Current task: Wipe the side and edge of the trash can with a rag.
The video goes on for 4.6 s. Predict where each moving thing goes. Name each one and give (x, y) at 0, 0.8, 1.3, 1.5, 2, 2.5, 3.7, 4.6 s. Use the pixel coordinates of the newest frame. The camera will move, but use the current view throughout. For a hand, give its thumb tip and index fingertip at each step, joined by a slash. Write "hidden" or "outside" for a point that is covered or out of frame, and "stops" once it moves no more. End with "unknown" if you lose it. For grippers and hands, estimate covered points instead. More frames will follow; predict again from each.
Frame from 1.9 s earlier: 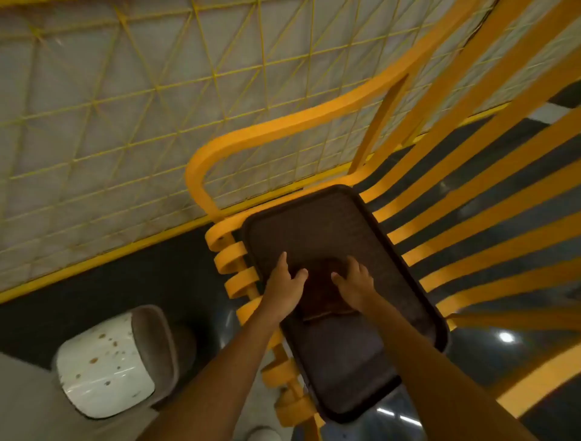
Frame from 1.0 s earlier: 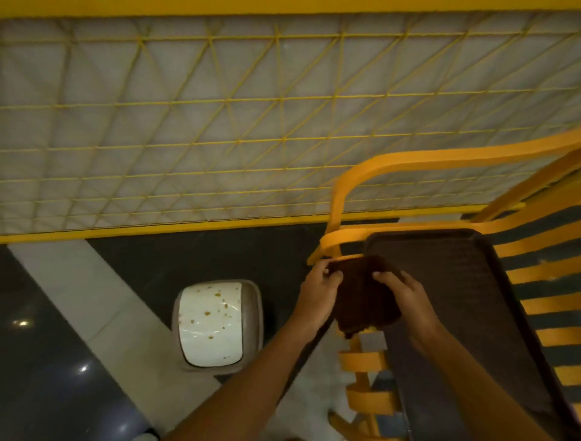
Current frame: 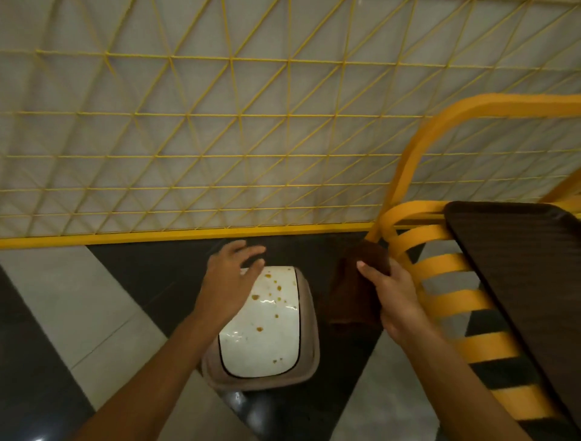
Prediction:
dark brown rag: (356, 286) (307, 263) (301, 262) (314, 276) (309, 286) (321, 294) (308, 283) (311, 289)
left hand: (261, 257)/(262, 241) (258, 293)/(237, 265) stops
right hand: (358, 260)/(360, 248) (304, 270)/(301, 265) (301, 268)/(294, 265) (311, 283)/(300, 278) (311, 292)/(304, 273) (313, 296)/(308, 289) (310, 274)/(304, 262) (313, 281)/(306, 269)

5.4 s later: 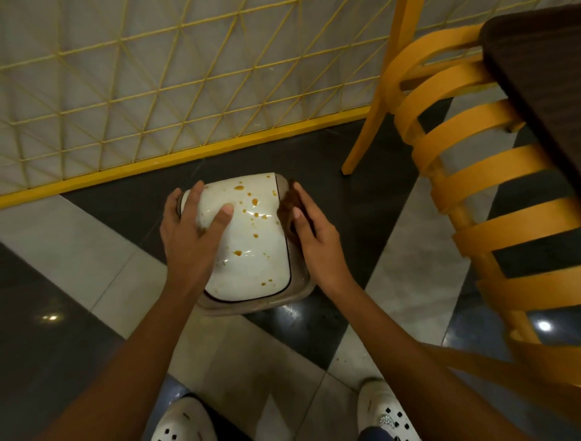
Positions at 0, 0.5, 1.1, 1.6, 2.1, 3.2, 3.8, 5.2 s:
dark brown rag: (291, 211) (300, 221) (294, 202) (299, 195) (308, 219) (312, 280) (292, 228) (309, 213)
right hand: (295, 208)/(295, 182) (304, 211)/(301, 191) (294, 186)/(290, 169) (302, 184)/(289, 170) (312, 221)/(303, 202) (316, 282)/(312, 258) (299, 226)/(297, 198) (309, 207)/(298, 189)

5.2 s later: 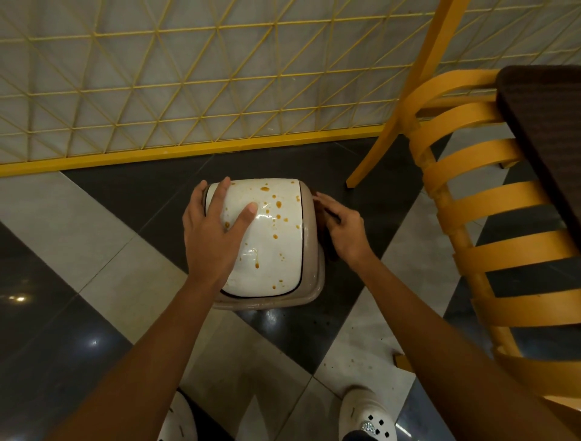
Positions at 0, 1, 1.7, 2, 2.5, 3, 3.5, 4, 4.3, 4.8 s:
dark brown rag: (320, 218) (315, 194) (309, 201) (314, 200) (315, 199) (320, 227) (319, 267) (313, 292) (308, 234) (313, 276)
right hand: (322, 213)/(312, 195) (313, 189)/(299, 179) (315, 200)/(308, 181) (315, 187)/(308, 176) (318, 195)/(311, 181) (322, 221)/(317, 203) (324, 272)/(323, 249) (318, 292)/(323, 263) (313, 236)/(319, 209) (316, 286)/(319, 261)

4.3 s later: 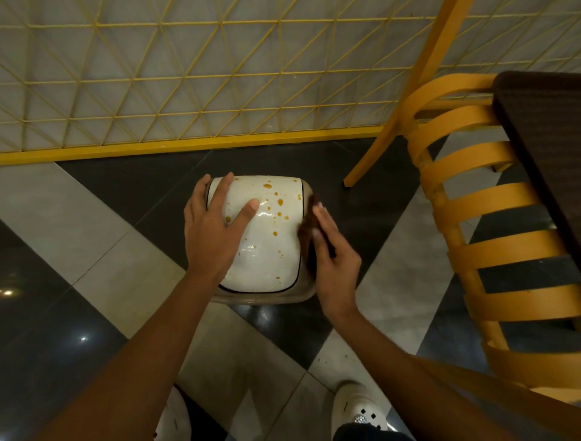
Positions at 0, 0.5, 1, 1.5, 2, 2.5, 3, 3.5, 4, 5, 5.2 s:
dark brown rag: (309, 229) (312, 271) (318, 205) (316, 200) (315, 200) (316, 206) (319, 218) (316, 238) (313, 234) (281, 194) (282, 191)
small trash can with white speckled lid: (261, 238) (260, 238) (261, 239) (260, 238) (260, 239) (260, 239) (261, 238) (261, 238) (260, 239) (245, 229) (245, 228)
left hand: (252, 199)/(227, 169) (252, 200)/(227, 169) (254, 201)/(227, 169) (253, 200)/(227, 169) (251, 199)/(227, 169) (253, 199)/(228, 169) (254, 199)/(227, 169) (253, 198)/(227, 168) (253, 199)/(226, 168) (242, 211)/(209, 171) (242, 214)/(208, 174)
right hand: (314, 231)/(320, 205) (314, 281)/(319, 256) (321, 209)/(314, 189) (321, 196)/(311, 180) (321, 194)/(309, 179) (321, 197)/(311, 182) (323, 207)/(316, 191) (322, 241)/(319, 218) (313, 238)/(320, 212) (290, 190)/(286, 172) (290, 187)/(285, 170)

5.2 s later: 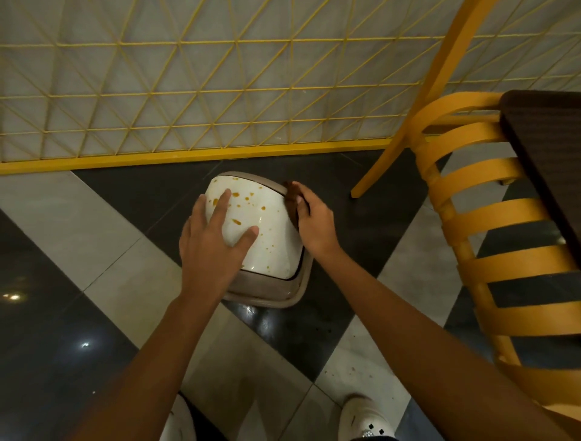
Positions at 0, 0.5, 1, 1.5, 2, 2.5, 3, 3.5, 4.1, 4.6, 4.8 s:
dark brown rag: (292, 202) (308, 210) (309, 217) (309, 237) (306, 253) (304, 253) (309, 239) (301, 269) (293, 298) (295, 294) (306, 254)
right hand: (300, 198)/(296, 182) (317, 208)/(308, 190) (320, 218)/(312, 197) (320, 244)/(316, 211) (317, 270)/(315, 234) (314, 267)/(313, 231) (319, 252)/(314, 219) (305, 287)/(309, 251) (295, 320)/(305, 281) (298, 308)/(307, 273) (314, 269)/(312, 235)

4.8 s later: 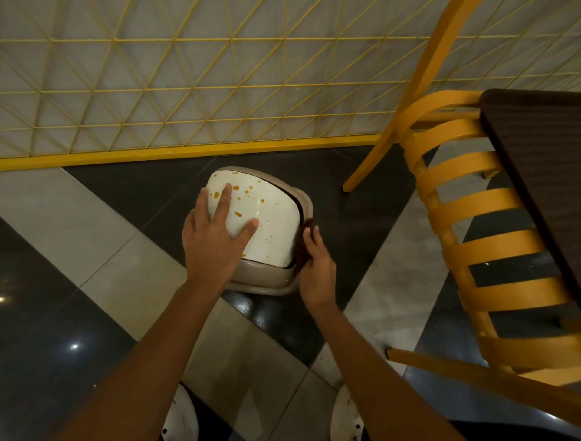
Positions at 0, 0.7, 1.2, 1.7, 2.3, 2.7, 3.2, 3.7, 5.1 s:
dark brown rag: (302, 244) (300, 257) (298, 268) (296, 270) (304, 197) (308, 221) (304, 235) (286, 189) (288, 191)
right hand: (311, 258)/(308, 226) (306, 275)/(304, 241) (300, 287)/(304, 251) (300, 290)/(304, 254) (313, 204)/(300, 184) (316, 232)/(310, 205) (312, 254)/(310, 218) (296, 194)/(284, 172) (300, 192)/(280, 173)

